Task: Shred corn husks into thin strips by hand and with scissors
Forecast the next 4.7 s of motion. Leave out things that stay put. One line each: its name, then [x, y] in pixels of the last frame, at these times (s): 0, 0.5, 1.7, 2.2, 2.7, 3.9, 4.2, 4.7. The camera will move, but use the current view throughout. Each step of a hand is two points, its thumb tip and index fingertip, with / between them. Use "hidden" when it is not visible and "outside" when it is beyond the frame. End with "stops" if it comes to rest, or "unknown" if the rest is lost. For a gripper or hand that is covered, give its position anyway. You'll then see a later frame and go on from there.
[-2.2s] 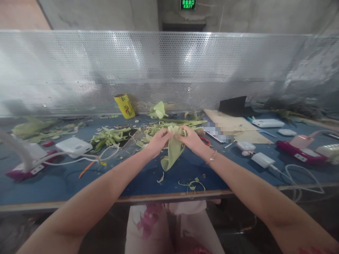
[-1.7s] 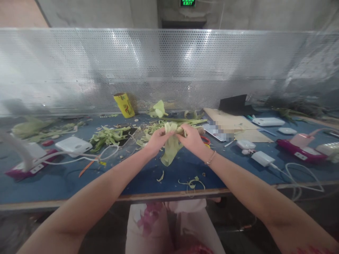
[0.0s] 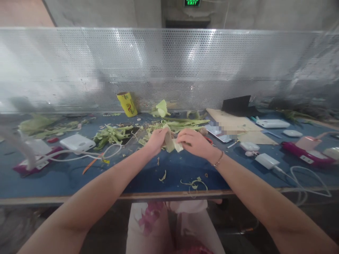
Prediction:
pale green corn husk: [169, 140] [174, 140] [171, 137] [178, 135] [175, 134] [170, 143] [170, 144] [170, 140]
left hand: [171, 128]/[173, 134] [176, 129]/[178, 132] [174, 132]/[174, 131] [178, 136]/[182, 132] [172, 143]/[175, 134] [175, 135]/[172, 147] [175, 148]/[169, 149] [175, 144]/[173, 144]
right hand: [180, 142]/[177, 145] [183, 129]/[184, 129] [180, 135]/[179, 133] [185, 128]/[186, 125] [183, 142]/[179, 119] [176, 143]/[175, 140] [175, 139]/[173, 141] [179, 139]/[176, 143]

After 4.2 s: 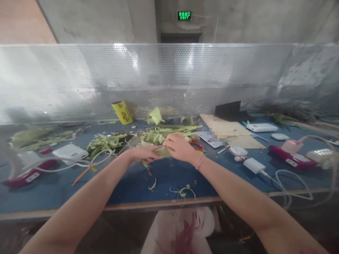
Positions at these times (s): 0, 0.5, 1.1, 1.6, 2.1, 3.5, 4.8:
pale green corn husk: [161, 151] [161, 148] [164, 152] [164, 135] [151, 131] [166, 134] [169, 133]
left hand: [165, 155]/[161, 156] [166, 151]/[164, 151] [168, 156]/[168, 155] [159, 136]/[161, 143] [152, 135]/[152, 134] [160, 135]/[159, 138] [164, 136]/[164, 143]
right hand: [166, 146]/[165, 148] [171, 146]/[168, 149] [168, 155]/[167, 148] [172, 134]/[171, 130] [172, 133]/[172, 136] [166, 138]/[164, 142] [167, 139]/[164, 141]

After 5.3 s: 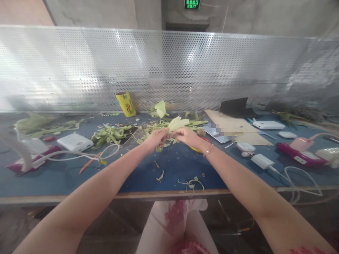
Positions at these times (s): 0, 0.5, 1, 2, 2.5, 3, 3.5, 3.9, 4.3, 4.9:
pale green corn husk: [175, 126] [175, 125] [175, 126] [172, 128] [172, 128] [172, 128] [169, 133] [168, 135] [170, 129] [168, 127]
left hand: [169, 128]/[168, 137] [170, 128]/[169, 138] [170, 128]/[169, 139] [170, 134]/[174, 138] [172, 136]/[173, 139] [172, 137]/[172, 139] [171, 133]/[170, 138] [171, 134]/[172, 140] [170, 134]/[171, 138] [169, 137]/[168, 135]
right hand: [175, 138]/[170, 139] [171, 135]/[173, 137] [172, 134]/[173, 136] [173, 131]/[172, 135] [173, 131]/[172, 135] [173, 131]/[172, 135] [172, 132]/[169, 134] stops

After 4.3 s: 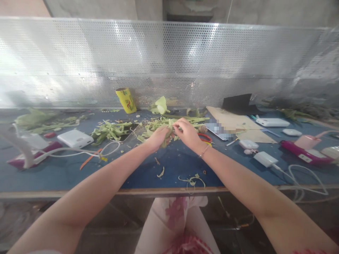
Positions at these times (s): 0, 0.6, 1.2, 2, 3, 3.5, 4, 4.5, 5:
pale green corn husk: [171, 126] [169, 124] [172, 120] [173, 120] [171, 123] [169, 120] [170, 123] [172, 132] [176, 134]
left hand: [171, 131]/[172, 134] [170, 133]/[169, 131] [169, 129]/[169, 126] [168, 125]/[167, 126] [164, 123]/[163, 125] [166, 126]/[165, 130] [167, 126]/[165, 132] [168, 132]/[166, 136] [171, 130]/[167, 136]

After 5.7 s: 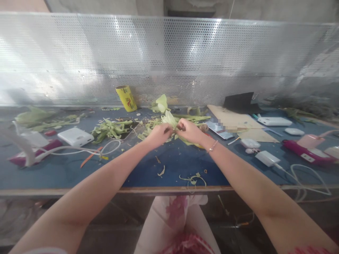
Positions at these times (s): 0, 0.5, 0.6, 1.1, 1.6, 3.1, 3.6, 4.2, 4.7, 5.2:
pale green corn husk: [171, 123] [171, 119] [171, 119] [170, 119] [170, 120] [168, 126] [163, 123] stops
scissors with yellow and red handles: [195, 143] [195, 143] [195, 143] [195, 143] [195, 143] [195, 143] [191, 137] [189, 130] [180, 126] [179, 127]
left hand: [170, 131]/[171, 134] [168, 129]/[168, 133] [167, 128]/[168, 132] [164, 125]/[165, 129] [162, 126]/[164, 129] unknown
right hand: [177, 132]/[182, 129] [175, 131]/[180, 130] [174, 130]/[179, 130] [173, 129]/[178, 131] [173, 130]/[181, 131] [186, 119]/[186, 123] [197, 142]/[200, 141] [188, 137]/[190, 135] [180, 131]/[185, 125] [179, 132]/[184, 125]

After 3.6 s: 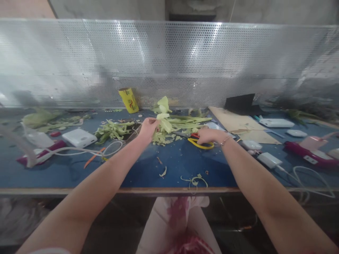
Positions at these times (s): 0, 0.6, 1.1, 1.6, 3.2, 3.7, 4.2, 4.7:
pale green corn husk: [165, 124] [164, 122] [163, 124] [163, 123] [165, 128] [164, 126] [156, 115] [158, 114]
scissors with yellow and red handles: [193, 138] [190, 131] [182, 128] [181, 128] [181, 129] [183, 125] [179, 131] [179, 131]
left hand: [160, 121]/[156, 121] [160, 124]/[156, 119] [159, 125]/[155, 118] [160, 126]/[155, 116] [163, 128]/[161, 120] [160, 128]/[158, 118] [156, 122]/[151, 110] [158, 122]/[152, 111]
right hand: [199, 143]/[201, 143] [190, 138]/[191, 136] [181, 132]/[186, 126] [180, 134]/[186, 126] [183, 133]/[187, 129] [180, 131]/[187, 126] [175, 136]/[180, 140] [175, 135]/[182, 140]

